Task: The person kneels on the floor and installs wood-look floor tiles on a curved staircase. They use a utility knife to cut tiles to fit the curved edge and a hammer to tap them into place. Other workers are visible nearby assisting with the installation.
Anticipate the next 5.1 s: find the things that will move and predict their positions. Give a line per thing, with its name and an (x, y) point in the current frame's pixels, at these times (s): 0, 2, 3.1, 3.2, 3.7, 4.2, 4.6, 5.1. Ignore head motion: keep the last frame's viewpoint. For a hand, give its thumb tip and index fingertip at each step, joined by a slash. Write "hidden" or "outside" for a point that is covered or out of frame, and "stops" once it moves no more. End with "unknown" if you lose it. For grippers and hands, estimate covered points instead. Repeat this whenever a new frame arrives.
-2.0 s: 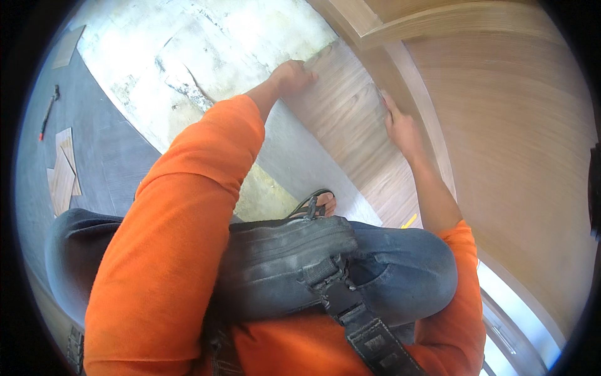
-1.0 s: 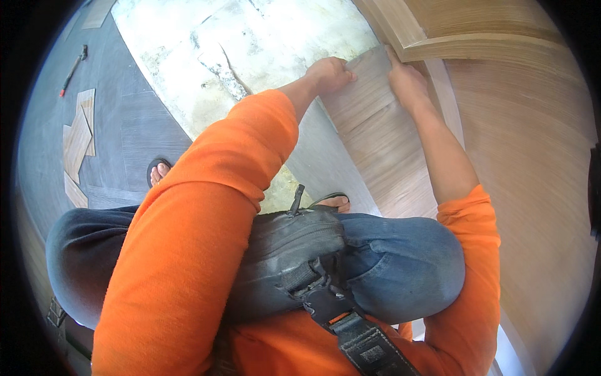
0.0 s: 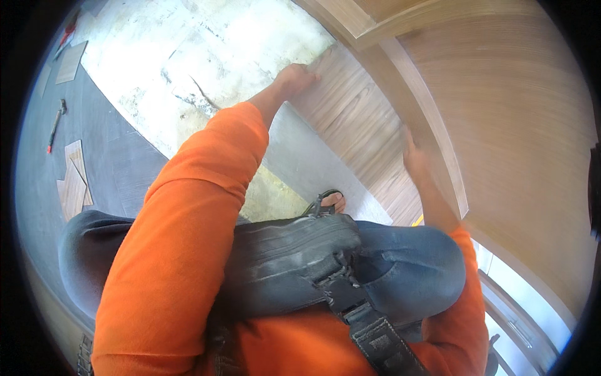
wood-look tile piece: (329, 85) (345, 112) (320, 103) (315, 101) (302, 90) (297, 96) (307, 95) (343, 171)
left hand: (324, 77)/(309, 74) (338, 97)/(331, 97) (314, 88)/(306, 93) (324, 84)/(315, 91) (335, 61)/(320, 61) (330, 65)/(321, 62) (338, 67)/(327, 64) (363, 168)/(360, 165)
right hand: (405, 150)/(406, 129) (343, 65)/(342, 70) (344, 109)/(346, 116) (345, 120)/(335, 126) (331, 102)/(317, 108) (328, 45)/(329, 58) (336, 55)/(332, 61) (386, 170)/(373, 178)

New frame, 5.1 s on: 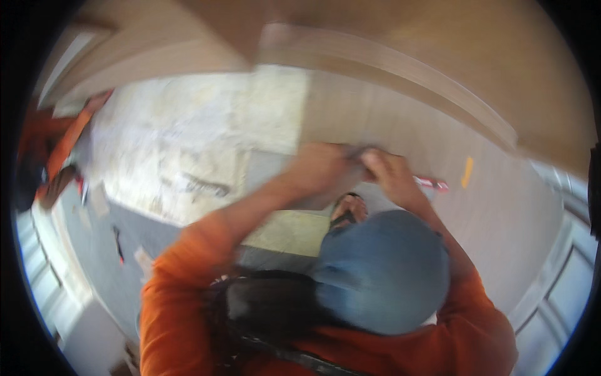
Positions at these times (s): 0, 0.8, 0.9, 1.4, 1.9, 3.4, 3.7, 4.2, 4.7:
wood-look tile piece: (346, 169) (179, 305) (179, 305) (179, 305) (179, 305) hidden hidden hidden hidden
red utility knife: (432, 183) (376, 131) (320, 121) (222, 143) (220, 142) (219, 136) (215, 135) (207, 139) (204, 138)
left hand: (345, 166)/(344, 162) (183, 266)/(173, 259) (214, 251)/(205, 242) (260, 241)/(256, 233) (179, 230)/(178, 225) (140, 186)/(141, 187) (135, 189)/(134, 194) (170, 189)/(170, 182) (163, 201)/(164, 195)
right hand: (367, 156)/(365, 168) (371, 139)/(359, 129) (330, 122)/(315, 114) (229, 131)/(233, 124) (231, 133)/(235, 129) (240, 121)/(245, 114) (235, 118)/(240, 112) (231, 114)/(231, 111) (227, 120)/(229, 118)

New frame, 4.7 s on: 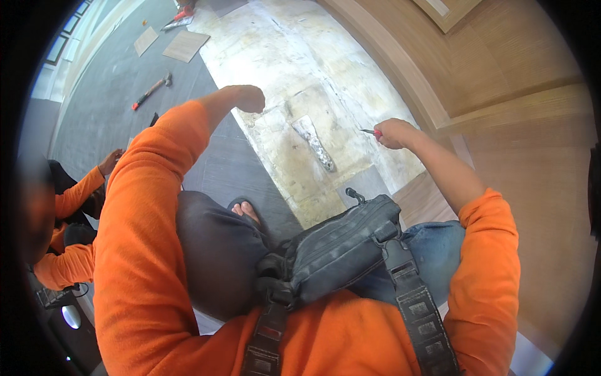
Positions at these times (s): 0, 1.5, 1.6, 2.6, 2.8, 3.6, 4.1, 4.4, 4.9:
red utility knife: (374, 133) (356, 193) stops
metal putty scraper: (314, 143) (300, 136) (296, 136) (319, 52) (319, 37) (303, 33) (324, 49) (327, 51) (295, 41)
left hand: (256, 114)/(257, 110) (214, 103)/(205, 99) (213, 105)/(203, 101) (229, 111)/(207, 104) stops
right hand: (383, 138)/(381, 138) (315, 155)/(323, 145) (314, 156)/(321, 146) (330, 81)/(336, 77) (327, 61)/(328, 59) (317, 53)/(317, 52) (330, 67)/(332, 66) (331, 70)/(331, 69) (309, 57)/(310, 54)

